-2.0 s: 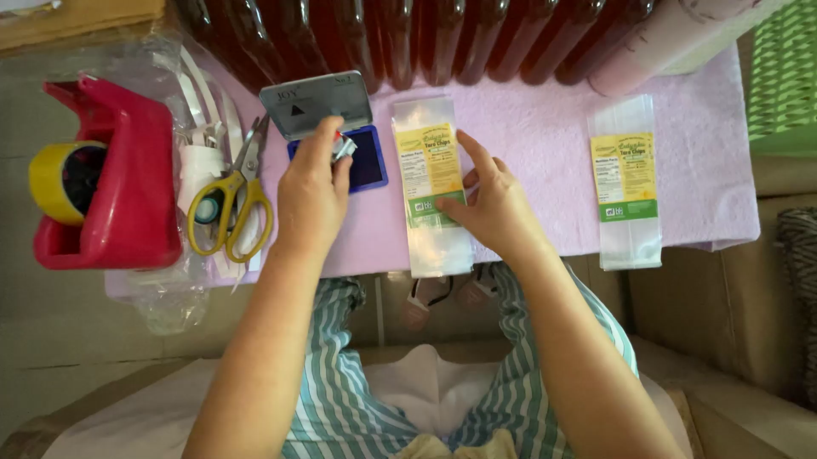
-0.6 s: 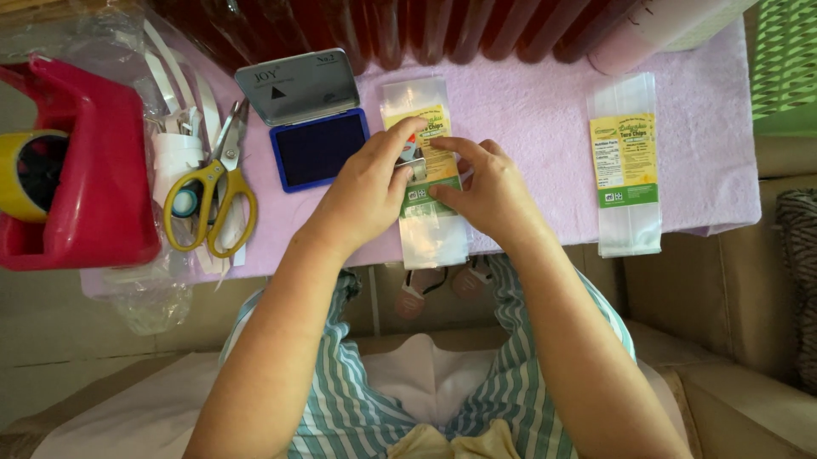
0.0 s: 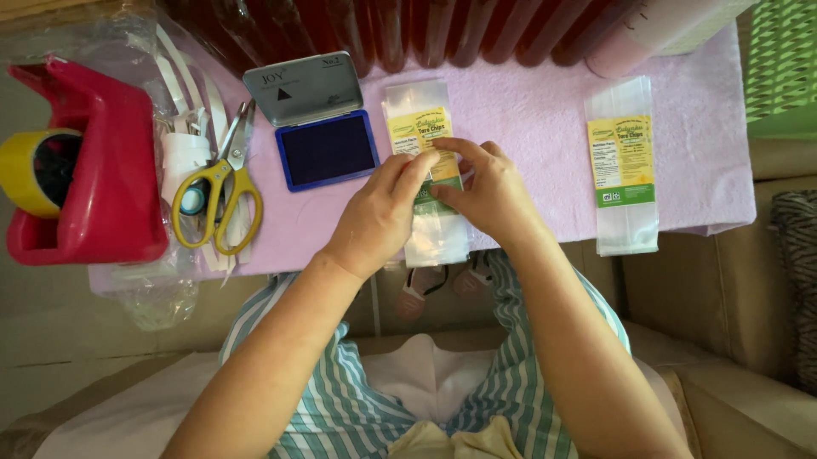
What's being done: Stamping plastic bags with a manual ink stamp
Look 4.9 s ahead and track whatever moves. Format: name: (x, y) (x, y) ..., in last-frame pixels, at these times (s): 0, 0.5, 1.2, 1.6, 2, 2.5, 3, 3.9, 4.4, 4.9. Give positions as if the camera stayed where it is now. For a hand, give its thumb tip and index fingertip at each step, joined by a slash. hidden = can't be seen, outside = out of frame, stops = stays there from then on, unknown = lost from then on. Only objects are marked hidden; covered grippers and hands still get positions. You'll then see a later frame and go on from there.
small ink stamp with red knob: (420, 179) (306, 125) (314, 129) (319, 129) (320, 133) (316, 129) (321, 136) (417, 164) (426, 193) (306, 130)
clear bag with yellow-green label: (429, 166) (429, 166) (600, 147) (592, 161) stops
left hand: (411, 186)/(436, 155) (304, 139)/(292, 85) (317, 140)/(308, 96) (318, 143)/(313, 100) (313, 142)/(308, 98) (320, 144)/(313, 100) (326, 149)/(305, 101) (417, 179)/(434, 121) (417, 197)/(442, 165) (307, 142)/(287, 93)
right hand: (435, 192)/(438, 142) (447, 192)/(446, 134) (609, 181)/(642, 138) (442, 209)/(483, 157) (435, 201)/(460, 157) (439, 204)/(466, 156) (439, 203)/(465, 155) (437, 205)/(464, 156) (435, 206)/(464, 159) (447, 202)/(469, 159)

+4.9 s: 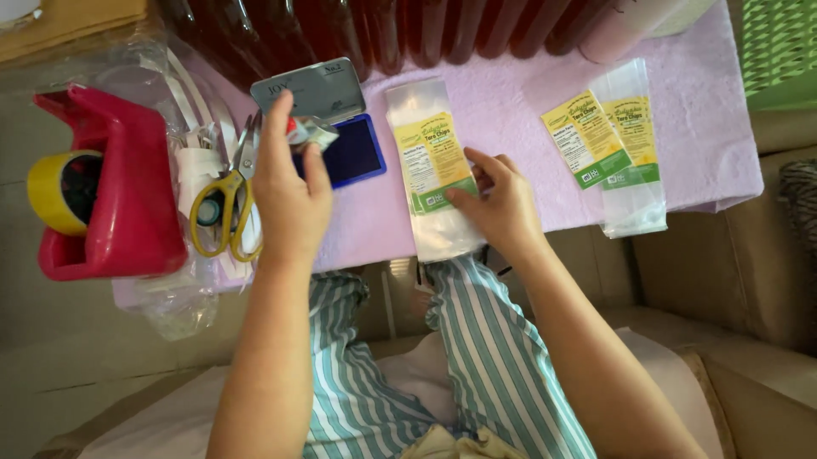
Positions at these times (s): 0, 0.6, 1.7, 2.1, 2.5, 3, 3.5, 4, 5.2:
small ink stamp with red knob: (310, 133) (329, 142) (416, 162) (424, 174) (411, 168) (328, 137) (343, 133) (418, 162) (348, 132)
clear bag with yellow-green label: (434, 166) (564, 145) (557, 149) (557, 149) (557, 149) (557, 149) hidden hidden hidden
clear bag with yellow-green label: hidden (432, 170) (432, 170) (432, 170) (432, 170) (430, 166) (566, 148) stops
left hand: (312, 144)/(290, 97) (325, 160)/(324, 119) (415, 177)/(426, 118) (413, 184)/(427, 142) (412, 180)/(406, 139) (331, 149)/(321, 102) (348, 143)/(333, 98) (423, 178)/(433, 123) (354, 142)/(331, 93)
right hand: (451, 195)/(470, 152) (592, 170)/(608, 135) (436, 216)/(448, 175) (436, 216)/(448, 176) (438, 217)/(448, 176) (457, 209)/(463, 168) (581, 187)/(592, 164) (437, 220)/(449, 185) (448, 212)/(470, 166)

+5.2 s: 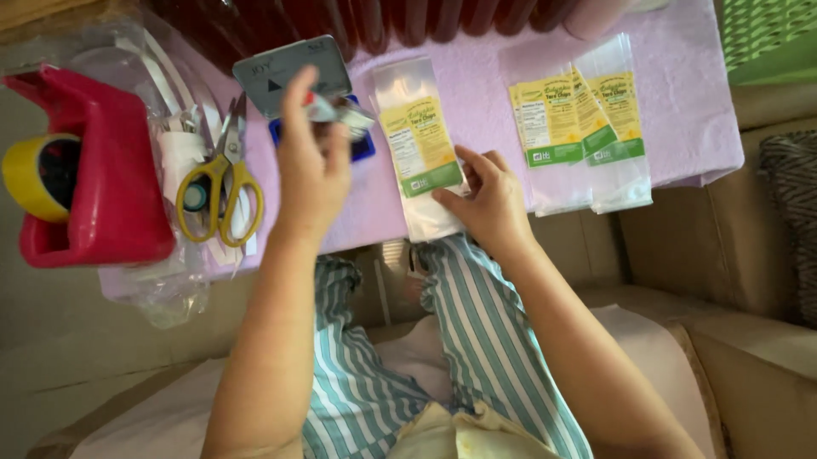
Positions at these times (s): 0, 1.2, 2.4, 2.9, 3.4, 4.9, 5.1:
small ink stamp with red knob: (334, 112) (409, 147) (324, 114) (311, 120) (402, 143) (302, 110) (304, 116)
clear bag with yellow-green label: (421, 148) (516, 127) stops
clear bag with yellow-green label: hidden (421, 149) (421, 151) (519, 119) (564, 122) stops
clear bag with yellow-green label: hidden hidden hidden (418, 149) (418, 149) (422, 148) (440, 137)
left hand: (341, 123)/(315, 71) (408, 164)/(418, 106) (327, 126)/(299, 76) (309, 136)/(300, 93) (404, 162)/(408, 104) (301, 125)/(284, 78) (302, 134)/(294, 90)
right hand: (438, 194)/(459, 147) (428, 207)/(434, 175) (443, 197)/(458, 157) (536, 168)/(555, 144) (445, 192)/(450, 165) (445, 190)/(458, 152) (480, 170)/(485, 146)

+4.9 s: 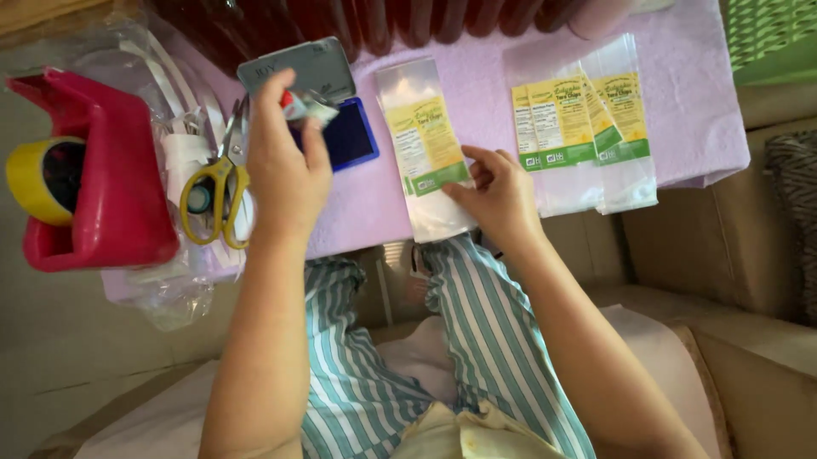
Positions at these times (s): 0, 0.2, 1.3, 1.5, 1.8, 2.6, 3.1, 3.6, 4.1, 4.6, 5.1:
small ink stamp with red knob: (306, 108) (307, 115) (412, 141) (414, 144) (422, 162) (343, 103) (337, 99) (413, 137) (416, 143) (424, 162) (336, 106)
clear bag with yellow-green label: (428, 147) (446, 136) (547, 126) (547, 126) (547, 126) (547, 126) (547, 126) (547, 126) hidden hidden hidden
clear bag with yellow-green label: hidden (424, 145) (424, 145) (424, 145) (424, 145) (424, 145) (431, 144) (562, 126) (556, 124) stops
left hand: (305, 124)/(288, 76) (305, 133)/(297, 89) (414, 158)/(426, 99) (414, 160)/(426, 103) (415, 166)/(430, 129) (334, 115)/(339, 74) (335, 115)/(322, 62) (413, 159)/(422, 99) (415, 159)/(429, 99) (417, 168)/(431, 127) (338, 120)/(319, 66)
right hand: (449, 189)/(463, 150) (485, 169)/(489, 144) (426, 206)/(426, 179) (427, 205)/(427, 178) (426, 205)/(429, 180) (437, 194)/(458, 149) (456, 187)/(466, 152) (575, 158)/(606, 131) (435, 208)/(437, 181) (436, 208)/(437, 182) (443, 196)/(463, 153)

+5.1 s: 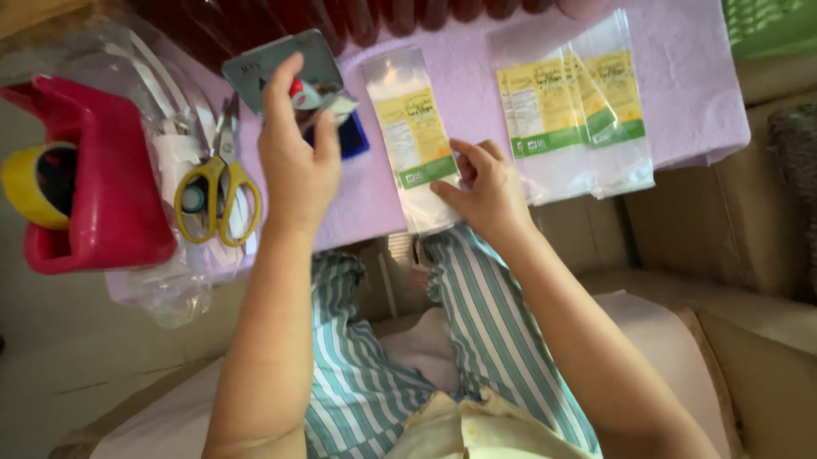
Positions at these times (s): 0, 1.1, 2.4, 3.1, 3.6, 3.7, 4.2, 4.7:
small ink stamp with red knob: (319, 101) (289, 120) (399, 132) (407, 149) (311, 110) (287, 112) (299, 123) (365, 125)
clear bag with yellow-green label: (416, 139) (487, 104) (532, 108) (532, 108) (532, 108) (532, 108) hidden hidden
clear bag with yellow-green label: hidden (414, 138) (414, 138) (414, 138) (415, 137) (422, 135) (525, 109) (521, 112)
left hand: (323, 115)/(299, 61) (293, 135)/(277, 91) (395, 148)/(403, 97) (403, 158)/(411, 118) (314, 121)/(284, 70) (285, 126)/(262, 76) (298, 139)/(286, 99) (367, 139)/(354, 84)
right hand: (435, 187)/(454, 143) (519, 161)/(534, 138) (424, 201)/(421, 175) (428, 197)/(427, 172) (441, 183)/(455, 143) (465, 168)/(459, 144) (560, 148)/(563, 124) (422, 203)/(418, 178)

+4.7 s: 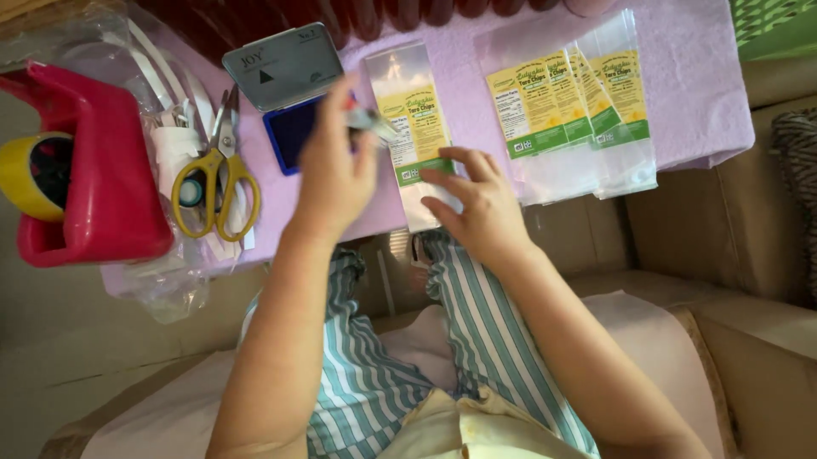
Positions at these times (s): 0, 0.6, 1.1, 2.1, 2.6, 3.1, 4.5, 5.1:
small ink stamp with red knob: (368, 120) (401, 132) (415, 164) (278, 114) (282, 115) (398, 130) (381, 133) (296, 107)
clear bag with yellow-green label: (416, 138) (416, 138) (416, 138) (469, 108) (528, 110) stops
clear bag with yellow-green label: hidden hidden hidden (416, 136) (416, 136) (416, 136) (416, 136) (449, 122)
left hand: (370, 134)/(357, 77) (401, 152)/(407, 92) (405, 166)/(421, 128) (277, 131)/(258, 85) (284, 131)/(265, 87) (398, 148)/(397, 89) (381, 139)/(366, 94) (295, 121)/(284, 77)
right hand: (425, 200)/(421, 174) (423, 201)/(418, 178) (423, 202)/(420, 179) (504, 156)/(511, 140) (507, 163)/(509, 145) (426, 200)/(421, 175) (426, 203)/(420, 177) (486, 168)/(490, 149)

